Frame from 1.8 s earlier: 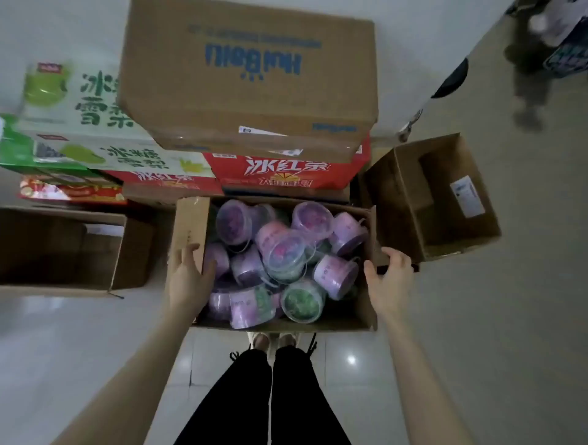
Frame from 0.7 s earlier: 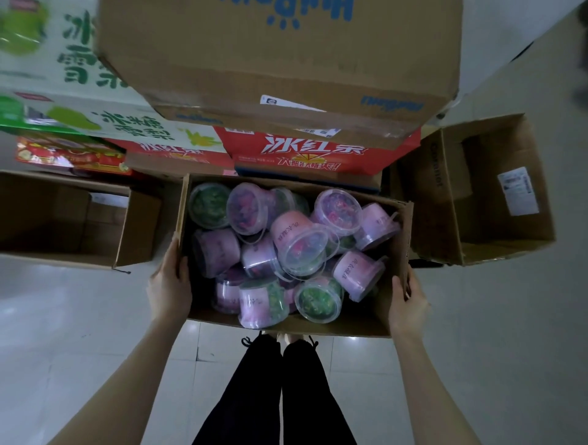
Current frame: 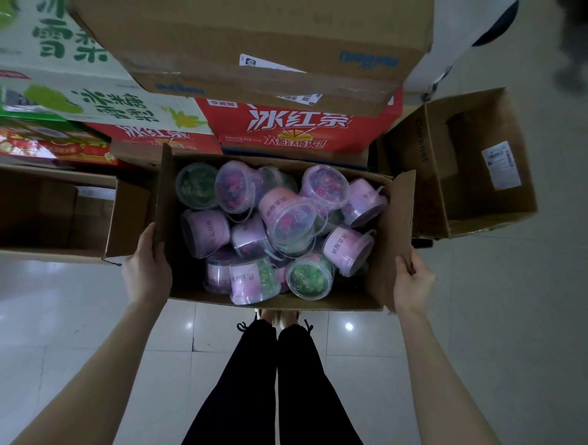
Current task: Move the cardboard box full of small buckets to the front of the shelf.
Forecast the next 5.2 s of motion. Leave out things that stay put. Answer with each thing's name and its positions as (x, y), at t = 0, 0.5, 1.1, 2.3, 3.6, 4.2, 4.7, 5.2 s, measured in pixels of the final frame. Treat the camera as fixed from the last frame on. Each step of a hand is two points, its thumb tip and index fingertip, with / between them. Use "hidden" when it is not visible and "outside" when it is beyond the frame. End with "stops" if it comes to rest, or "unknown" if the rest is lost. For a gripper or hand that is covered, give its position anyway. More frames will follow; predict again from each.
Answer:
open cardboard box of small buckets: (280, 232) (269, 271) (200, 422) outside outside outside outside outside
small pink laundry pod bucket: (287, 216) (273, 247) (169, 412) outside outside outside outside outside
small pink laundry pod bucket: (348, 250) (350, 276) (269, 362) outside outside outside outside outside
small pink laundry pod bucket: (323, 188) (309, 205) (178, 313) outside outside outside outside outside
small pink laundry pod bucket: (364, 202) (354, 211) (235, 254) outside outside outside outside outside
small pink laundry pod bucket: (205, 232) (188, 280) outside outside outside outside outside outside
small pink laundry pod bucket: (239, 187) (215, 223) (111, 420) outside outside outside outside outside
small pink laundry pod bucket: (250, 236) (237, 285) outside outside outside outside outside outside
left hand: (157, 244)/(149, 223) (121, 305)/(115, 281) outside outside outside outside outside outside
right hand: (399, 257)/(407, 246) (410, 266)/(419, 247) (302, 287)/(298, 259) outside outside outside outside outside

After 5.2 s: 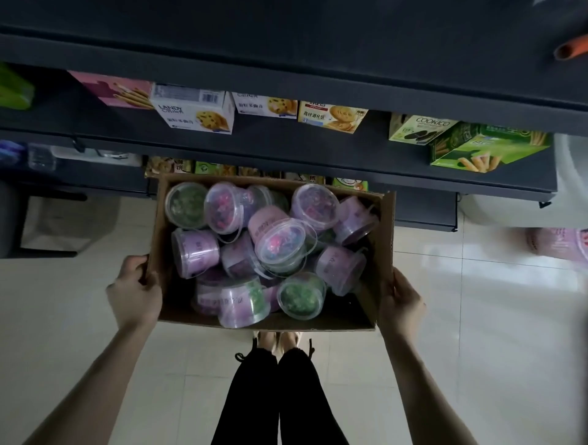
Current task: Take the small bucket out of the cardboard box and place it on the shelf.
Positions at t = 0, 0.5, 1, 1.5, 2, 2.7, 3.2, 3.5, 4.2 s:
small pink laundry pod bucket: (277, 236) (277, 238) (277, 235) (282, 239) (223, 270) hidden hidden hidden hidden
small pink laundry pod bucket: (340, 269) (342, 276) (340, 264) (339, 262) (320, 293) hidden hidden hidden hidden
left hand: (145, 272)/(144, 259) (175, 284)/(171, 271) (285, 256)/(260, 225) (289, 240)/(258, 216) (218, 263)/(180, 247) unknown
right hand: (388, 283)/(379, 273) (380, 290)/(387, 271) (331, 274)/(355, 265) (333, 255)/(352, 261) (312, 296)/(333, 240) unknown

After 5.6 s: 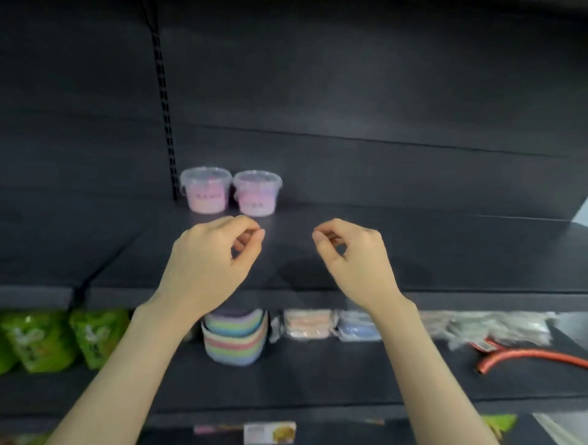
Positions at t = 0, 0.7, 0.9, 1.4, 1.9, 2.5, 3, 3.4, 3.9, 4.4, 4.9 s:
small pink laundry pod bucket: outside outside outside outside outside outside outside (429, 359) (316, 235) (318, 224) (322, 218)
small pink laundry pod bucket: outside outside outside outside outside outside outside (497, 333) (383, 234) (371, 225) (374, 220)
left hand: (260, 230)/(259, 234) outside outside outside outside outside outside (462, 376)/(415, 359) (319, 217)/(279, 208) (330, 234)/(314, 205) (315, 227)/(320, 200)
right hand: (317, 232)/(314, 236) outside outside outside outside outside outside (559, 324)/(550, 333) (424, 218)/(421, 234) (370, 224)/(377, 204) (385, 230)/(382, 210)

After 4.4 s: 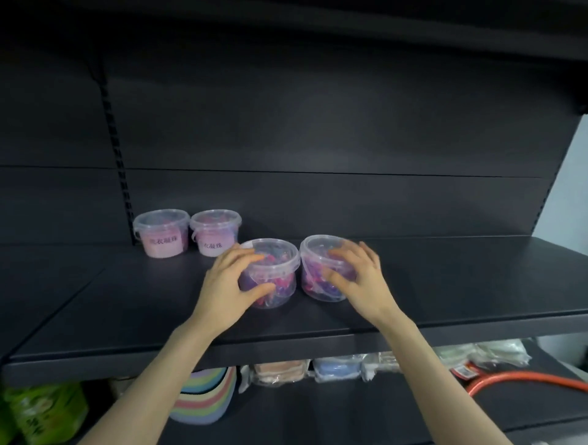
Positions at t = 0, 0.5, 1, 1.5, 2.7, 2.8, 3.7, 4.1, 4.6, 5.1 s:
small pink laundry pod bucket: (270, 272) (278, 262) (275, 243) (268, 233) (265, 232) (265, 230) hidden hidden hidden hidden
small pink laundry pod bucket: (326, 267) (333, 259) (325, 240) (314, 230) (310, 230) (310, 230) hidden hidden hidden hidden
left hand: (279, 283)/(265, 252) (270, 274)/(273, 245) (279, 254)/(280, 223) (260, 262)/(270, 230) (259, 256)/(264, 225) (265, 250)/(265, 219) outside outside outside outside
right hand: (322, 268)/(331, 244) (342, 270)/(339, 250) (331, 247)/(321, 227) (314, 237)/(314, 219) (312, 239)/(311, 217) (315, 244)/(313, 218) outside outside outside outside

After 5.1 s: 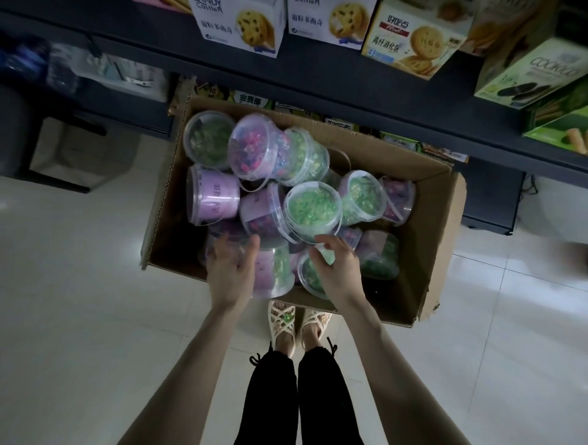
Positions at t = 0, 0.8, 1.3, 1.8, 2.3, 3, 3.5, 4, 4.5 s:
small pink laundry pod bucket: (213, 195) (206, 190) (196, 178) (240, 128) hidden hidden hidden hidden hidden
small pink laundry pod bucket: (258, 148) (250, 145) (261, 151) (506, 163) hidden hidden hidden hidden hidden
left hand: (259, 235)/(231, 231) (214, 190)/(195, 180) (202, 193)/(180, 149) (278, 184)/(222, 31) unknown
right hand: (311, 247)/(314, 238) (240, 162)/(282, 135) (260, 172)/(287, 151) (523, 203)/(563, 159) unknown

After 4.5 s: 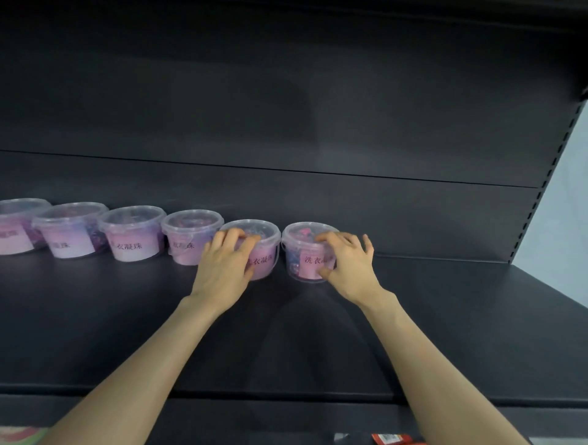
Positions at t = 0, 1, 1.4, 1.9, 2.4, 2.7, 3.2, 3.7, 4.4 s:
left hand: (247, 271)/(252, 237) (252, 262)/(246, 219) (254, 264)/(252, 231) outside outside outside outside outside outside
right hand: (319, 267)/(317, 237) (311, 257)/(308, 229) (306, 261)/(308, 227) outside outside outside outside outside outside

